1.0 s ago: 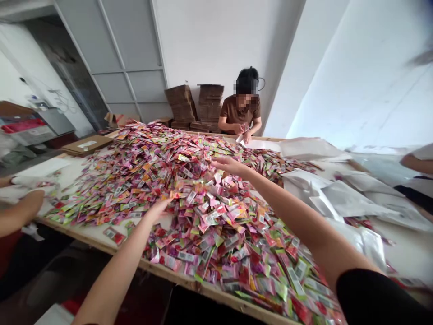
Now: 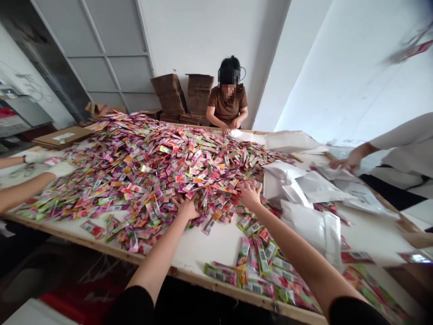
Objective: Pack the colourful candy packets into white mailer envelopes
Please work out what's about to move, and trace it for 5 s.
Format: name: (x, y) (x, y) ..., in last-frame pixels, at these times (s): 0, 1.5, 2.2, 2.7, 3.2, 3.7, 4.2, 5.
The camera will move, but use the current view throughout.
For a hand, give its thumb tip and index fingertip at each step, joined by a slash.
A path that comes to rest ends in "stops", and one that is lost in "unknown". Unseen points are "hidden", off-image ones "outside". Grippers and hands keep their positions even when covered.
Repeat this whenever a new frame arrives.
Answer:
bunch of colourful candy packets: hidden (227, 242) (219, 223) (230, 221) (233, 229) (244, 229) (248, 228) (226, 216)
heap of colourful candy packets: (183, 176) (178, 189) stops
left hand: (202, 217)/(196, 195) (179, 235)/(183, 235) (186, 230)/(185, 225) (178, 221)/(176, 225) (196, 238)/(193, 232) (211, 247)/(208, 233) (224, 243)/(223, 241) (188, 229)/(189, 223)
right hand: (241, 200)/(236, 188) (228, 234)/(228, 231) (211, 228)/(215, 219) (231, 228)/(231, 227) (227, 229)/(228, 225) (236, 228)/(238, 224) (242, 230)/(242, 227) (228, 222)/(227, 219)

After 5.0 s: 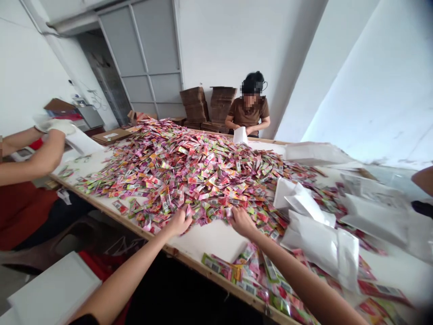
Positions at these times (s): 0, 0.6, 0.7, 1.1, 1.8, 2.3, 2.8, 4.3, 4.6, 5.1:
bunch of colourful candy packets: (229, 214) (231, 223) (235, 220) (234, 204) (229, 190) (229, 202) (224, 196) (243, 223) (264, 222) (280, 237)
left hand: (193, 217)/(195, 213) (197, 228)/(200, 227) (198, 218)/(198, 221) unknown
right hand: (230, 219)/(230, 217) (234, 229)/(230, 223) (241, 224)/(237, 215) (235, 206)/(234, 203) (228, 197)/(224, 196) (227, 207)/(223, 207) (224, 202)/(219, 201) (243, 230)/(243, 224) (257, 229)/(258, 228) (272, 231)/(273, 238)

